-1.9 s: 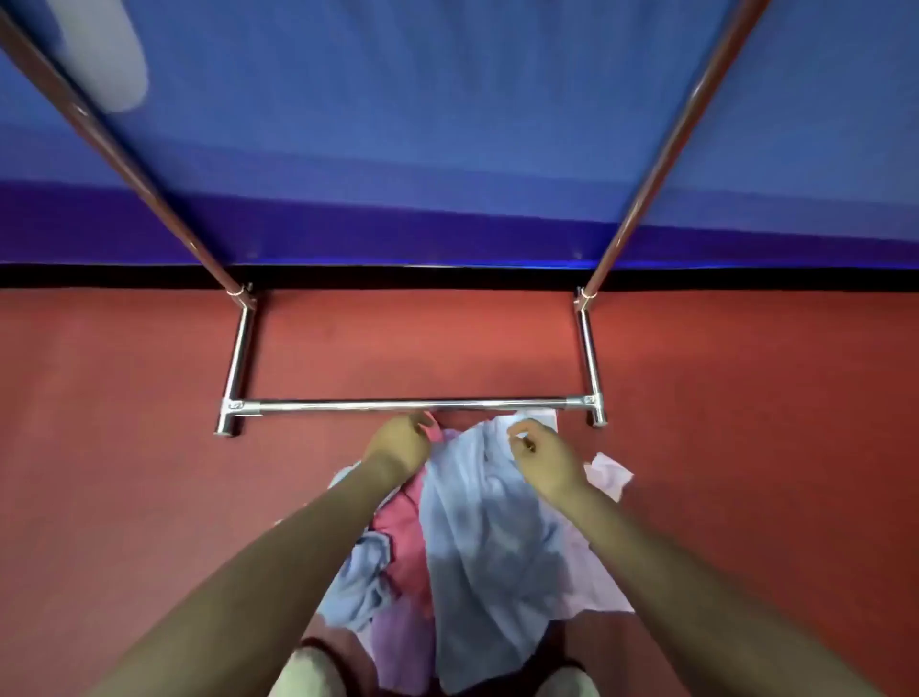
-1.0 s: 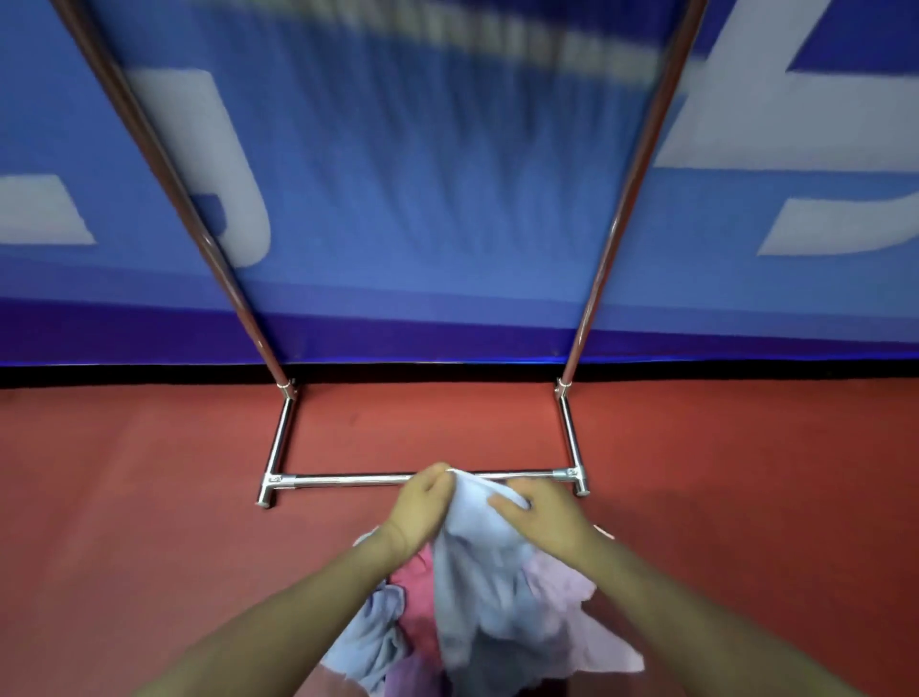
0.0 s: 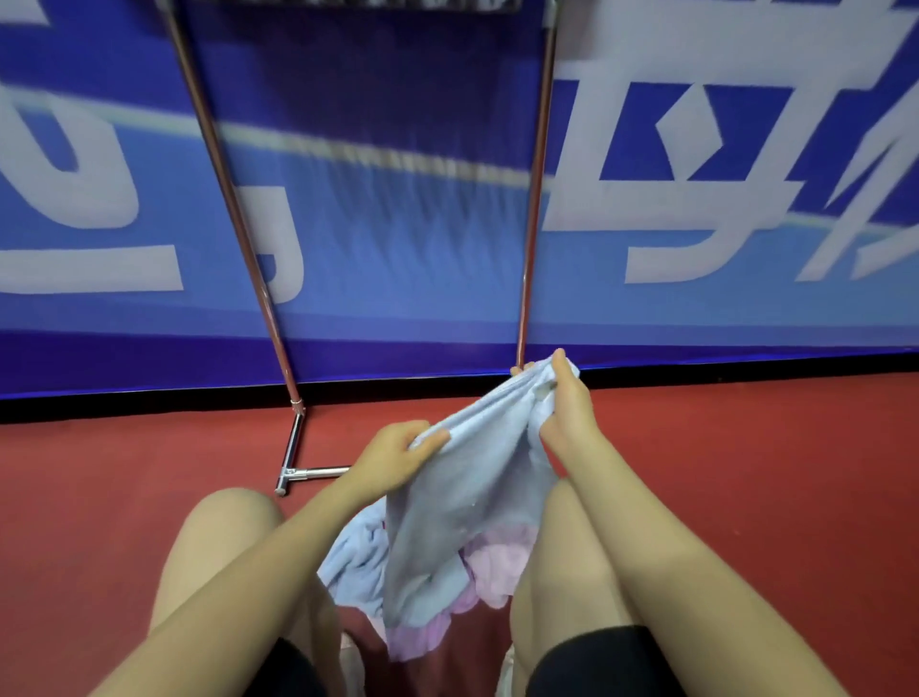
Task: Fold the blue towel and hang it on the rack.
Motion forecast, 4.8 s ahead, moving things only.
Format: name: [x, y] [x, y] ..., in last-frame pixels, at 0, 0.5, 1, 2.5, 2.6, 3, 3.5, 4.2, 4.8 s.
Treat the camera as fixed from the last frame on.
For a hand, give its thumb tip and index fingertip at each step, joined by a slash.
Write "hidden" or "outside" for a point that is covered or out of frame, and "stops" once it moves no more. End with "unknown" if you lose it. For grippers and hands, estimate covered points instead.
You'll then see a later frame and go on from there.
light blue towel: [459, 489] [435, 483] [394, 461] [405, 503] [402, 508] [425, 456] [402, 499] [422, 478] [391, 481]
left hand: [446, 432]/[420, 452] [390, 408]/[394, 424] [405, 377]/[410, 385] [407, 396]/[413, 407] [401, 398]/[409, 408] [382, 425]/[347, 443] [359, 406]/[366, 416] [380, 403]/[387, 415] [370, 385]/[390, 390]
right hand: [552, 351]/[531, 360] [503, 371]/[512, 381] [438, 386]/[455, 397] [416, 427]/[412, 432] [410, 431]/[421, 444] [456, 380]/[454, 396] [468, 391]/[462, 390] [457, 402]/[440, 397] [425, 407]/[418, 386]

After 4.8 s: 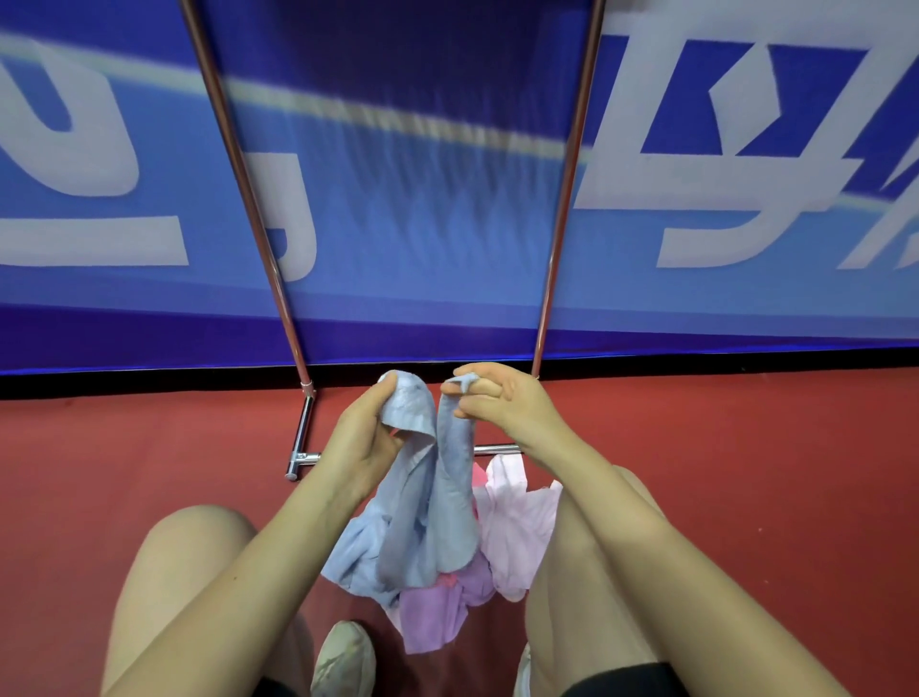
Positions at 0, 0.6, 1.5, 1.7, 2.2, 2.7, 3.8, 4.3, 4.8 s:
light blue towel: [428, 489] [451, 476] [445, 463] [452, 470] [430, 468] [412, 511] [442, 456] [440, 464] [447, 454]
left hand: [398, 377]/[420, 383] [407, 384]/[416, 384] [434, 376]/[446, 399] [439, 376]/[455, 395] [400, 364]/[408, 379] [365, 361]/[379, 372] [332, 358]/[345, 363] [333, 359]/[349, 365] [321, 362]/[335, 367]
right hand: [460, 404]/[452, 380] [470, 374]/[476, 389] [446, 375]/[450, 378] [443, 375]/[445, 378] [429, 383]/[431, 389] [420, 443]/[450, 473] [562, 446]/[568, 419] [566, 431]/[573, 429] [559, 428]/[572, 435]

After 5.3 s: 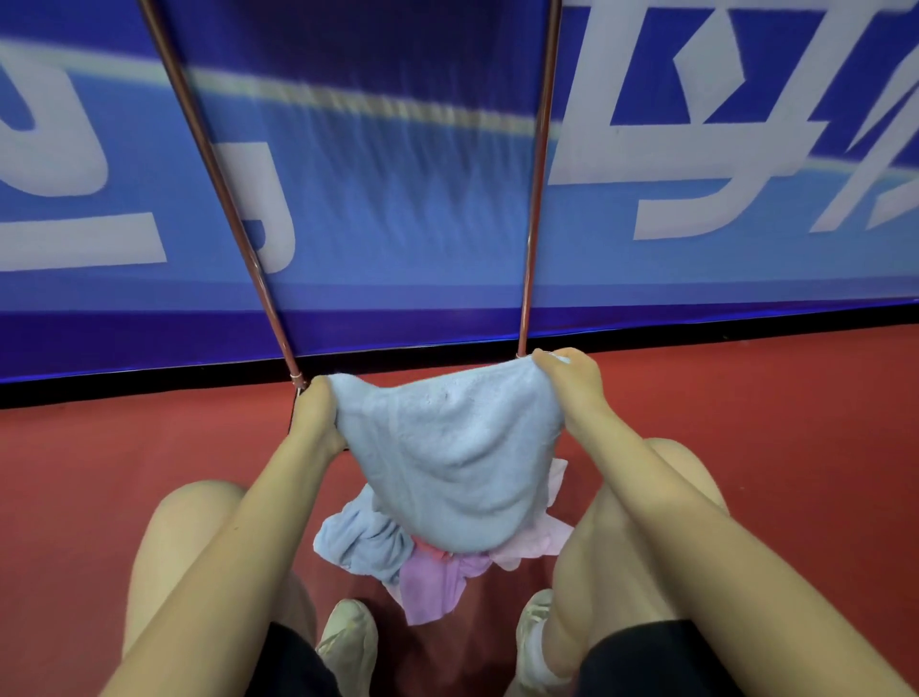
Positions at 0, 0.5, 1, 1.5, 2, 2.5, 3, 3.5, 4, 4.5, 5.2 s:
light blue towel: [452, 448] [405, 417] [387, 435] [419, 433] [429, 443] [404, 426] [404, 435] [407, 428] [426, 418] [430, 443] [409, 428]
left hand: [338, 386]/[350, 382] [355, 352]/[361, 361] [348, 347]/[362, 349] [403, 349]/[424, 354] [416, 359]/[424, 385] [378, 346]/[393, 359] [353, 352]/[369, 368] [378, 334]/[387, 349] [358, 341]/[370, 351] [377, 360]/[395, 364] [380, 349]/[399, 350]
right hand: [538, 353]/[545, 364] [443, 350]/[436, 344] [403, 357]/[396, 356] [411, 352]/[420, 359] [423, 350]/[434, 360] [413, 416]/[428, 411] [445, 386]/[447, 354] [449, 374]/[451, 366] [462, 356]/[466, 356] [435, 350]/[442, 361] [427, 360]/[405, 345]

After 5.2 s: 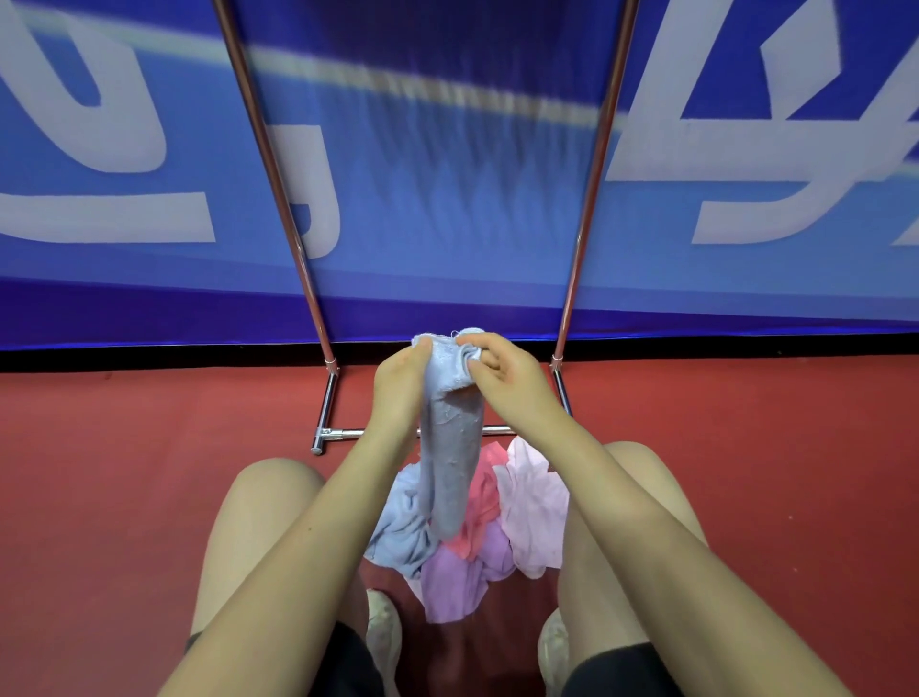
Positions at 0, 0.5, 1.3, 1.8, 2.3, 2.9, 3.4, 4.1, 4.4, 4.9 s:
light blue towel: [451, 431] [467, 427] [469, 441] [459, 426] [425, 401] [391, 398] [446, 382] [283, 16] outside outside
left hand: [426, 347]/[444, 349] [448, 346]/[467, 353] [478, 354]/[485, 366] [438, 339]/[461, 339] [412, 322]/[427, 310] [313, 325]/[324, 315] [374, 317]/[410, 310] outside outside outside
right hand: [475, 362]/[453, 345] [482, 369]/[484, 366] [480, 353]/[488, 359] [482, 350]/[488, 324] [432, 388]/[435, 365] [427, 414]/[416, 407] [423, 330]/[420, 338] outside/[300, 34] outside outside

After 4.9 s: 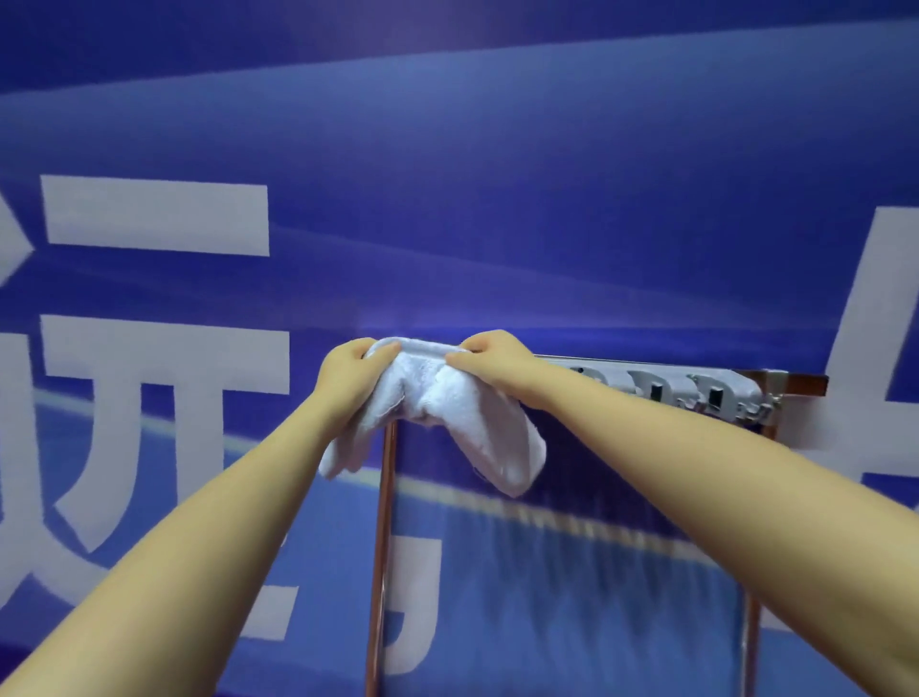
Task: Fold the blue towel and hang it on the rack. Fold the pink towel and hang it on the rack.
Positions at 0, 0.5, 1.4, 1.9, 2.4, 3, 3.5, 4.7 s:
light blue towel: [435, 395] [428, 413] [430, 445] [440, 438] [426, 472] stops
left hand: [395, 344]/[400, 365] [411, 390]/[420, 394] [422, 388]/[426, 401] [404, 405]/[434, 419] outside outside outside outside
right hand: [450, 359]/[463, 373] [446, 370]/[464, 381] [459, 378]/[465, 402] [510, 389]/[497, 418] outside outside outside outside

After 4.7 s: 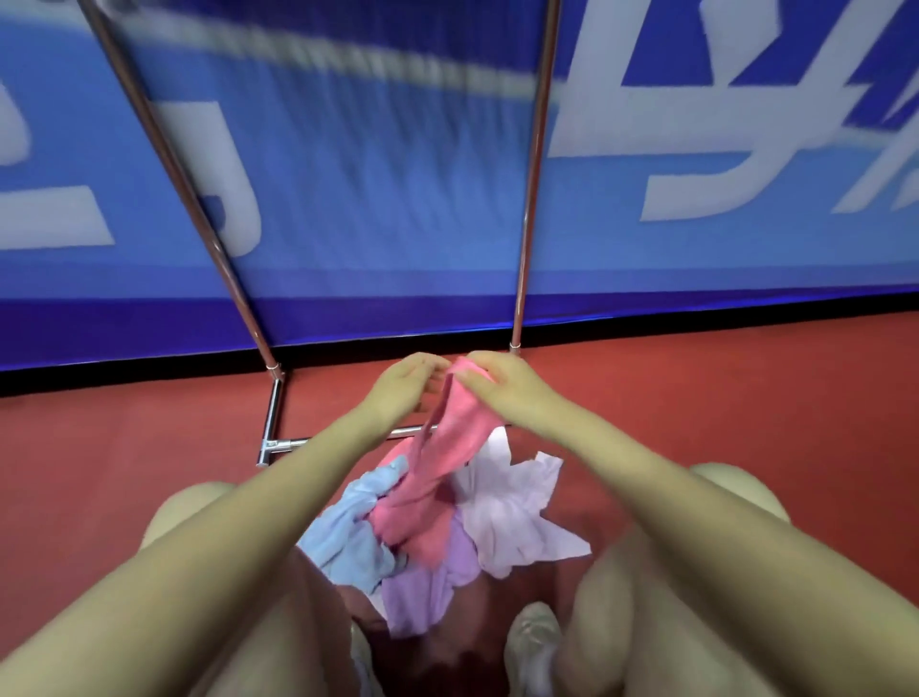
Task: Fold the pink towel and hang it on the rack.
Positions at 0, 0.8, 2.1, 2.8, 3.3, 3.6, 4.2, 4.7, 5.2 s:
coral pink towel: [438, 460] [409, 457] [374, 422] [425, 467] [385, 448] [379, 471] [445, 486] [446, 471] [431, 466]
left hand: [430, 366]/[452, 371] [397, 359]/[416, 361] [243, 298]/[260, 304] [409, 367]/[421, 385] [257, 322]/[257, 342] [190, 351]/[190, 365] [398, 383]/[414, 370] [421, 362]/[413, 385] [282, 328]/[284, 334]
right hand: [459, 370]/[459, 388] [452, 362]/[445, 373] [416, 361]/[417, 373] [421, 382]/[429, 404] [417, 443]/[436, 463] [443, 436]/[483, 451] [460, 390]/[447, 401] [454, 401]/[467, 425] [477, 436]/[511, 452]

